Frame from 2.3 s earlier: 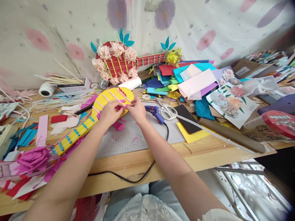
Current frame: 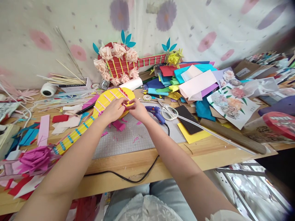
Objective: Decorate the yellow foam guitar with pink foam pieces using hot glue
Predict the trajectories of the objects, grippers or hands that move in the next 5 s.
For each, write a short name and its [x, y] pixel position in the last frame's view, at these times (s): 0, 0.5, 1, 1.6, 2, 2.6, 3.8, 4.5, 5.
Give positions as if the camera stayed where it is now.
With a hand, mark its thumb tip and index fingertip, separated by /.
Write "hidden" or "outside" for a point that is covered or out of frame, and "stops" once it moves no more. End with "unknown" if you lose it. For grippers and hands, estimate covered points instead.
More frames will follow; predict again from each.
blue hot glue gun: [156, 111] [156, 111] [156, 111] [156, 113] [153, 111] [154, 113] [153, 117] [153, 116] [154, 110]
left hand: [123, 107]/[129, 102] [122, 106]/[128, 103] [128, 108]/[131, 103] [139, 123]/[138, 122] [139, 124]/[138, 122] [136, 122]/[135, 117] [136, 121]/[135, 120] stops
right hand: [130, 112]/[129, 105] [130, 113]/[131, 106] [136, 118]/[137, 112] [159, 117]/[166, 117] [151, 115]/[154, 115] [152, 118]/[154, 117] [150, 122]/[151, 120] [149, 121]/[150, 118] [151, 114]/[155, 113]

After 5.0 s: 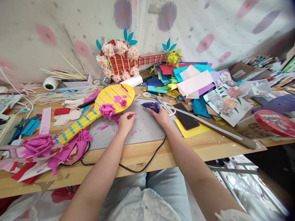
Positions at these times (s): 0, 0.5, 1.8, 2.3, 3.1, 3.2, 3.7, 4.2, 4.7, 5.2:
small pink foam petal: [135, 115] [132, 109] [114, 100] [115, 98] [120, 98] [120, 99] [121, 98] [123, 101] stops
left hand: [135, 115]/[136, 115] [133, 109]/[131, 108] [111, 105]/[105, 100] [118, 106]/[113, 101] [121, 105]/[119, 102] [122, 106]/[119, 104] [123, 105]/[121, 105] [120, 102]/[118, 104] [120, 102]/[120, 103] unknown
right hand: [149, 110]/[153, 109] [153, 111]/[159, 109] [121, 106]/[116, 97] [123, 103]/[119, 100] [124, 103]/[120, 100] [124, 103]/[120, 100] [124, 103]/[121, 100] [124, 109]/[122, 97] [124, 106]/[123, 97] [123, 106]/[123, 97]

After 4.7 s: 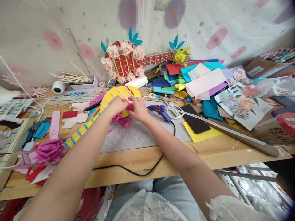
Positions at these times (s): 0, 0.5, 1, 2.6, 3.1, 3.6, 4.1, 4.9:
yellow foam guitar: [108, 105] [108, 105] [108, 105] [106, 108] [106, 109] [111, 115] [118, 118] [120, 113]
blue hot glue gun: [160, 110] [160, 110] [160, 110] [159, 110] [159, 110] [158, 109] [161, 107] [217, 102]
right hand: [129, 109]/[128, 99] [128, 109]/[128, 100] [141, 113]/[137, 104] [160, 118]/[163, 112] [160, 119]/[163, 111] [157, 115]/[160, 110] [158, 112]/[160, 114] [207, 107]/[207, 112]

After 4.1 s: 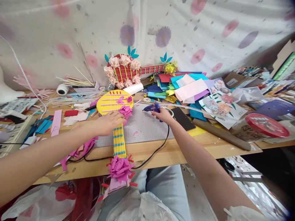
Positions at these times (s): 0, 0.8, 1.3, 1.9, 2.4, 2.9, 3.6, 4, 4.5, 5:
blue hot glue gun: [153, 108] [196, 103] [149, 96] [145, 97] [144, 97] [144, 100] [142, 100] [144, 101] [145, 97] [138, 101]
small pink foam petal: [120, 101] [120, 101] [120, 101] [120, 101] [120, 101] [120, 101] [120, 101] [113, 107] [113, 102] [121, 108]
left hand: [115, 127]/[124, 123] [137, 122]/[139, 117] [139, 113]/[136, 111] [152, 91]/[149, 93] [140, 88]/[142, 84] [109, 106]/[107, 108] [106, 104]/[106, 104] [118, 107]/[114, 105] [113, 103]/[114, 104] [120, 109]/[119, 109]
right hand: [151, 112]/[153, 114] [189, 106]/[189, 111] [146, 101]/[147, 104] [142, 102]/[144, 103] [142, 102]/[143, 104] [142, 103]/[144, 105] [140, 103]/[141, 104] [142, 104]/[143, 106] [142, 100]/[143, 104] [134, 105]/[139, 110]

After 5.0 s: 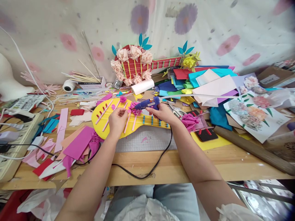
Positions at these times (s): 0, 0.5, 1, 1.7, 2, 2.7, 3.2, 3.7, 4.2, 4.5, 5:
blue hot glue gun: [149, 104] [148, 104] [148, 104] [148, 104] [148, 105] [159, 98] [157, 99] [159, 101] [156, 103] [156, 104] [164, 103]
small pink foam petal: [129, 111] [128, 112] [128, 112] [128, 112] [127, 111] [118, 107] [119, 107] [111, 101] [110, 103] [113, 107] [116, 108]
left hand: [127, 111]/[127, 111] [127, 111]/[126, 112] [127, 111]/[126, 112] [127, 111]/[126, 112] [126, 111]/[124, 110] [118, 108]/[117, 106] [119, 108]/[118, 106] [111, 103]/[111, 102] [109, 106]/[111, 103] [114, 108]/[114, 106] [114, 109]/[115, 106]
right hand: [144, 109]/[150, 113] [144, 110]/[150, 114] [144, 109]/[151, 115] [144, 109]/[151, 114] [144, 110]/[151, 114] [154, 99]/[153, 106] [153, 102]/[155, 103] [156, 105]/[159, 105] [153, 107]/[157, 106] [156, 107]/[158, 105] [161, 108]/[163, 109]

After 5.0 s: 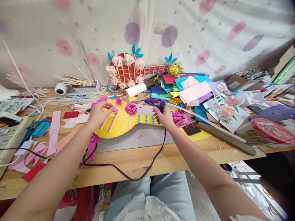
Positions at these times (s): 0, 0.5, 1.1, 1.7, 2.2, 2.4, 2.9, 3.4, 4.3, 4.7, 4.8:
yellow foam guitar: [124, 118] [124, 118] [126, 112] [129, 116] [129, 116] [129, 115] [129, 115] [130, 116] [125, 116] stops
blue hot glue gun: [157, 103] [154, 109] [151, 98] [163, 113] [165, 116] [161, 115] [162, 115] stops
small pink foam petal: [114, 107] [100, 106] [101, 110] [105, 107] [109, 107] [111, 106] [116, 105] [124, 106] [123, 104] [120, 101] [120, 101]
left hand: [112, 109]/[112, 107] [101, 108]/[100, 105] [100, 112]/[99, 109] [103, 110]/[103, 107] [108, 109]/[108, 106] [110, 108]/[110, 106] [117, 115]/[118, 106] [128, 118]/[126, 106] [118, 106]/[119, 95] [118, 103]/[125, 100] [118, 103]/[124, 99]
right hand: [154, 107]/[155, 109] [152, 112]/[153, 114] [149, 102]/[150, 104] [164, 117]/[165, 118] [167, 120]/[166, 120] [162, 119]/[164, 119] [167, 123]/[172, 121] [129, 110]/[130, 109] [122, 109]/[127, 104] stops

